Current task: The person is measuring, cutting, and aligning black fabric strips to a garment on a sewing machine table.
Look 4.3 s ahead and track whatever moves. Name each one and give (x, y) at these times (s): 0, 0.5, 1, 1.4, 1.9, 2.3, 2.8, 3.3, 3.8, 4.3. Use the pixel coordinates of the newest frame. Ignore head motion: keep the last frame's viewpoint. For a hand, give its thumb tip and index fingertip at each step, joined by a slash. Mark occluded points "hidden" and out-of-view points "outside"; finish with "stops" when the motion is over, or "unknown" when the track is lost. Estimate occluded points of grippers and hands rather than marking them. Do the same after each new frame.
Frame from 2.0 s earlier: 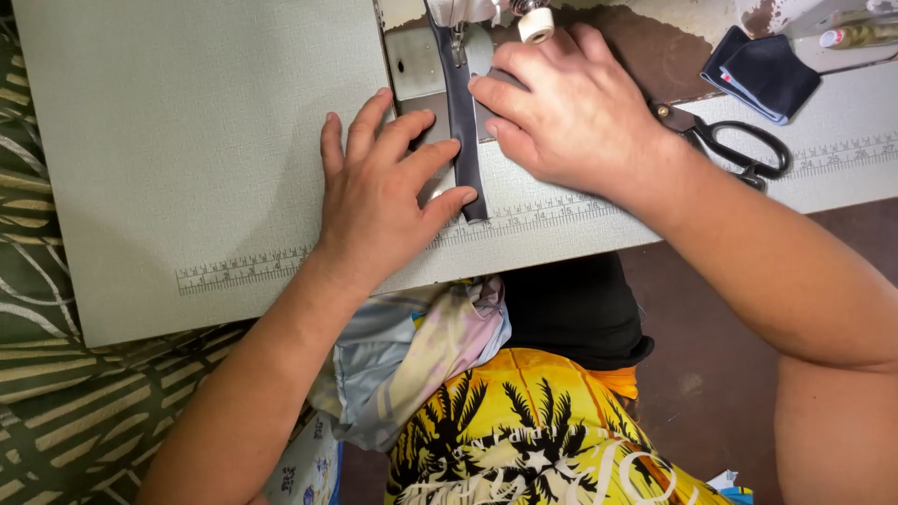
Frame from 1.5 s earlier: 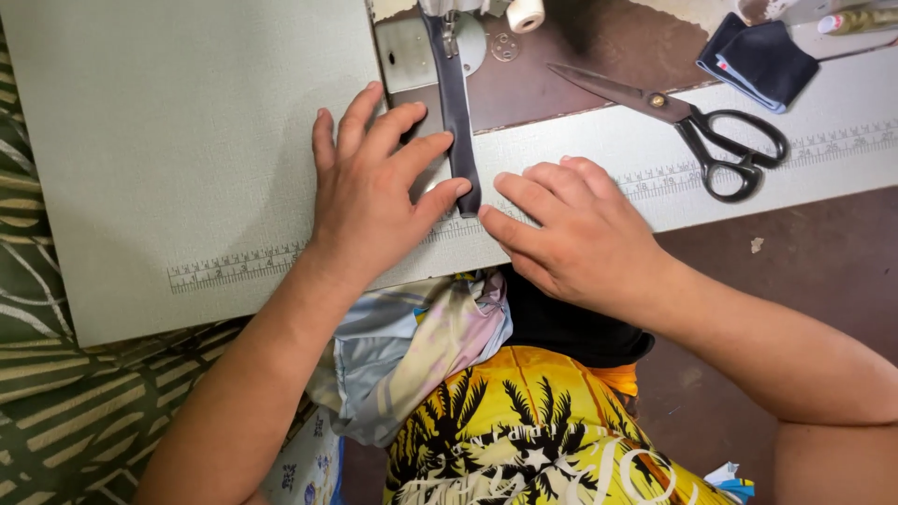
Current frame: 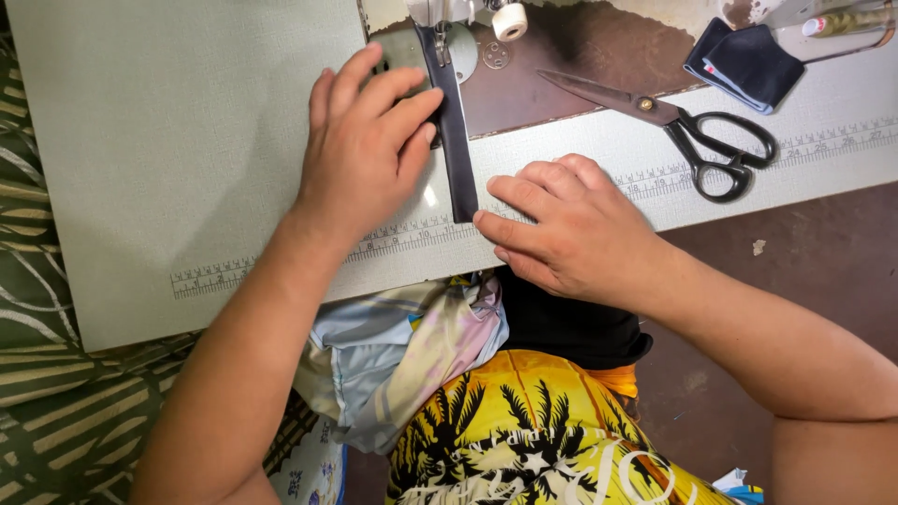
black fabric strip: (452, 123) (455, 119) (445, 121) (439, 118) (431, 115) (413, 104) (409, 87) (416, 51) (418, 7) outside
left hand: (425, 125)/(438, 98) (460, 223)/(457, 167) (458, 225)/(453, 207) (460, 270)/(457, 220) (460, 268)/(453, 215) (456, 247)/(444, 198) (454, 220)/(441, 176) (451, 188)/(441, 144) (441, 142)/(445, 96) (433, 107)/(434, 57)
right hand: (504, 247)/(483, 220) (503, 247)/(483, 216) (503, 242)/(482, 218) (509, 245)/(482, 219) (500, 238)/(480, 211) (488, 217)/(473, 195) (482, 190)/(473, 171) (480, 156)/(474, 137) (479, 121)/(465, 93) (477, 100)/(458, 49)

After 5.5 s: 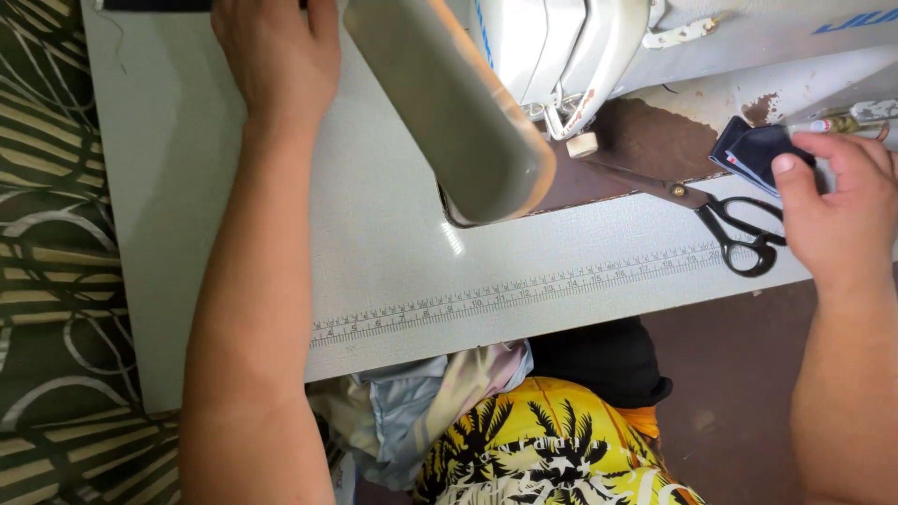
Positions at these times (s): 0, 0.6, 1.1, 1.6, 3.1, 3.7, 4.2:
black fabric strip with pale blue underside: (765, 154) (795, 152) outside (873, 363) (574, 405) (570, 359) (561, 328)
right hand: (792, 159)/(800, 138) (853, 140)/(850, 149) outside unknown

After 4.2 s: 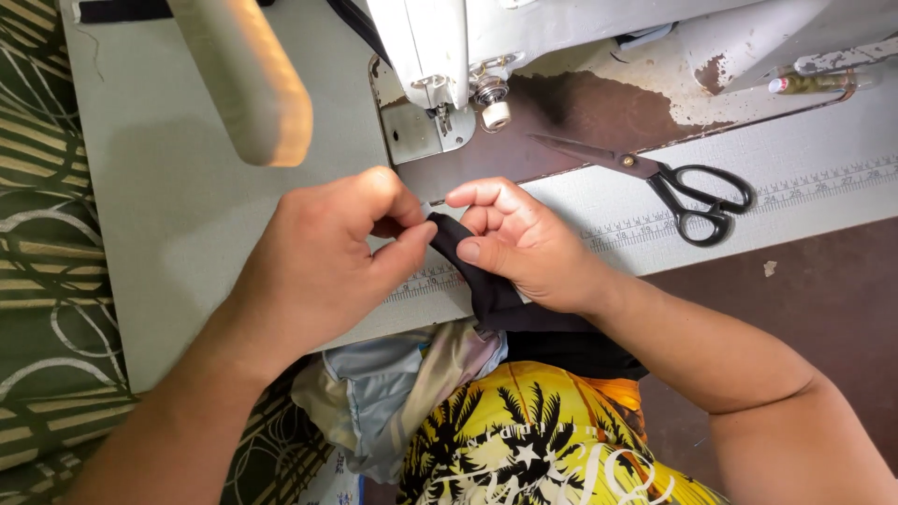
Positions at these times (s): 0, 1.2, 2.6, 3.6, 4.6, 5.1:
black fabric strip with pale blue underside: (491, 288) (481, 208) (478, 214) (505, 251) (480, 284) (487, 284)
left hand: (421, 232)/(406, 236) (442, 160)/(431, 142) (446, 134)/(433, 127) (448, 133)/(437, 126) (454, 175)/(440, 126) (459, 183)/(441, 126)
right hand: (464, 247)/(451, 206) (464, 208)/(468, 183) (453, 199)/(461, 159) (537, 330)/(551, 294) (495, 423)/(533, 437) (516, 418)/(538, 435)

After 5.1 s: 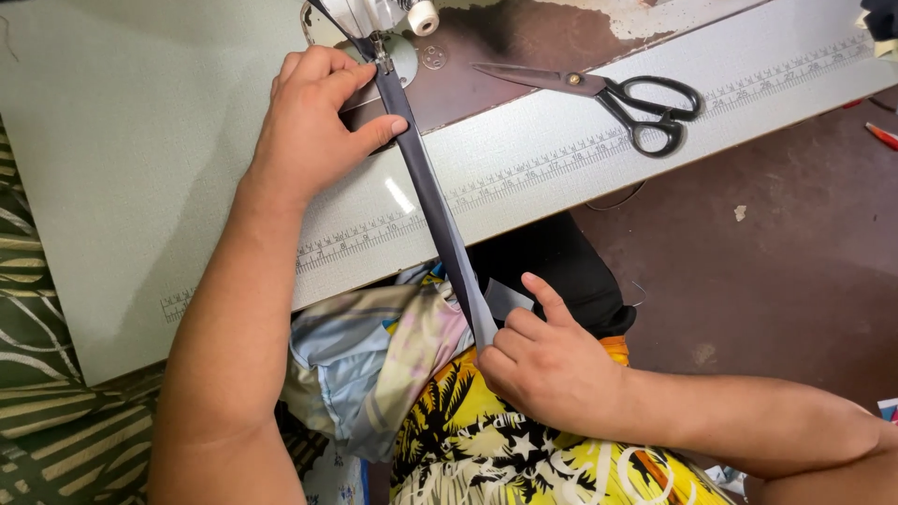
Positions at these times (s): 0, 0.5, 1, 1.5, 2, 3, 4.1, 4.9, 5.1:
black fabric strip with pale blue underside: (439, 222) (438, 219) (418, 188) (412, 177) (417, 172) (424, 210) (412, 192) (416, 180) (420, 175)
left hand: (399, 124)/(373, 67) (412, 142)/(371, 65) (405, 148)/(363, 69) (403, 145)/(361, 71) (392, 113)/(355, 52) (415, 183)/(396, 142) (415, 187)/(390, 163) (393, 118)/(368, 90) (389, 101)/(365, 68)
right hand: (484, 353)/(508, 366) (473, 362)/(504, 367) (425, 162)/(414, 124) (413, 155)/(403, 115) (422, 222)/(426, 213) (455, 350)/(472, 341) (426, 191)/(416, 169) (403, 132)/(391, 98) (413, 218)/(428, 215)

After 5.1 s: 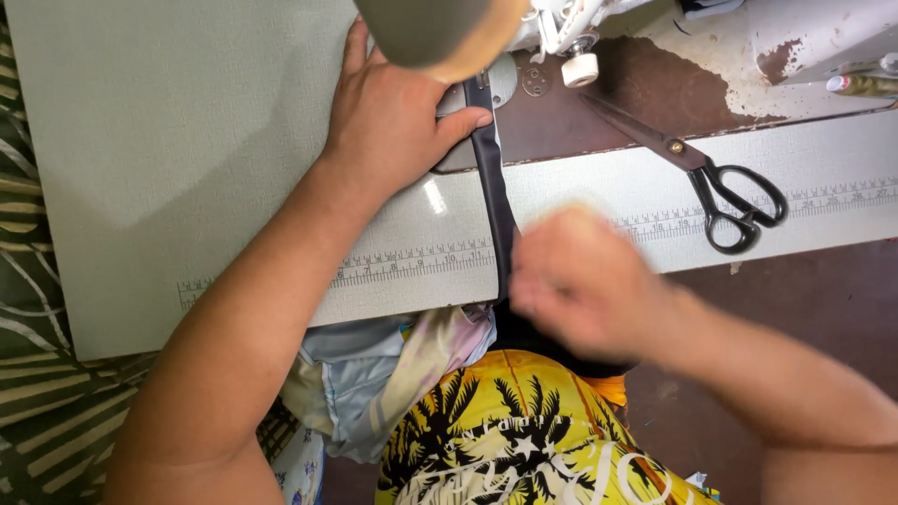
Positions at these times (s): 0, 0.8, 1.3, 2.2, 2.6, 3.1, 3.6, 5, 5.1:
black fabric strip with pale blue underside: (498, 203) (519, 243) (507, 246) (498, 237) (492, 220) (491, 218) (495, 212) (501, 252) (501, 251)
left hand: (489, 119)/(469, 73) (503, 184)/(496, 143) (499, 210)/(487, 158) (501, 218)/(489, 176) (500, 218)/(479, 182) (499, 194)/(473, 163) (484, 122)/(468, 99) (492, 203)/(480, 165) (493, 205)/(481, 165)
right hand: (515, 278)/(526, 273) (528, 399)/(548, 393) (515, 396)/(535, 397) (527, 237)/(519, 198) (515, 228)/(505, 198) (510, 201)/(501, 171) (502, 150)/(496, 114) (511, 412)/(525, 408) (511, 412)/(525, 408)

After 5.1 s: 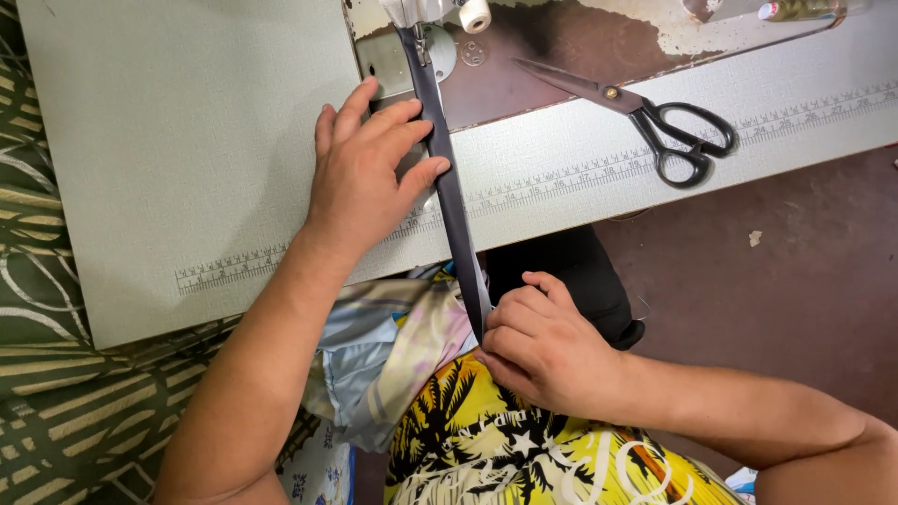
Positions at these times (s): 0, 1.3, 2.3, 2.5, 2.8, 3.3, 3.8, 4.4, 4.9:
black fabric strip with pale blue underside: (452, 203) (446, 193) (436, 176) (437, 168) (437, 158) (443, 161) (453, 190) (449, 194) (442, 176)
left hand: (442, 165)/(428, 131) (448, 171)/(423, 130) (445, 156)/(416, 119) (441, 136)/(414, 104) (433, 102)/(407, 65) (426, 86)/(405, 46) (430, 141)/(420, 106) (447, 170)/(427, 123) (444, 172)/(425, 131)
right hand: (478, 353)/(492, 348) (471, 338)/(478, 320) (445, 155)/(443, 136) (445, 143)/(440, 118) (442, 107)/(437, 86) (478, 305)/(495, 283) (482, 339)/(500, 332) (477, 346)/(490, 342) (466, 197)/(455, 168)

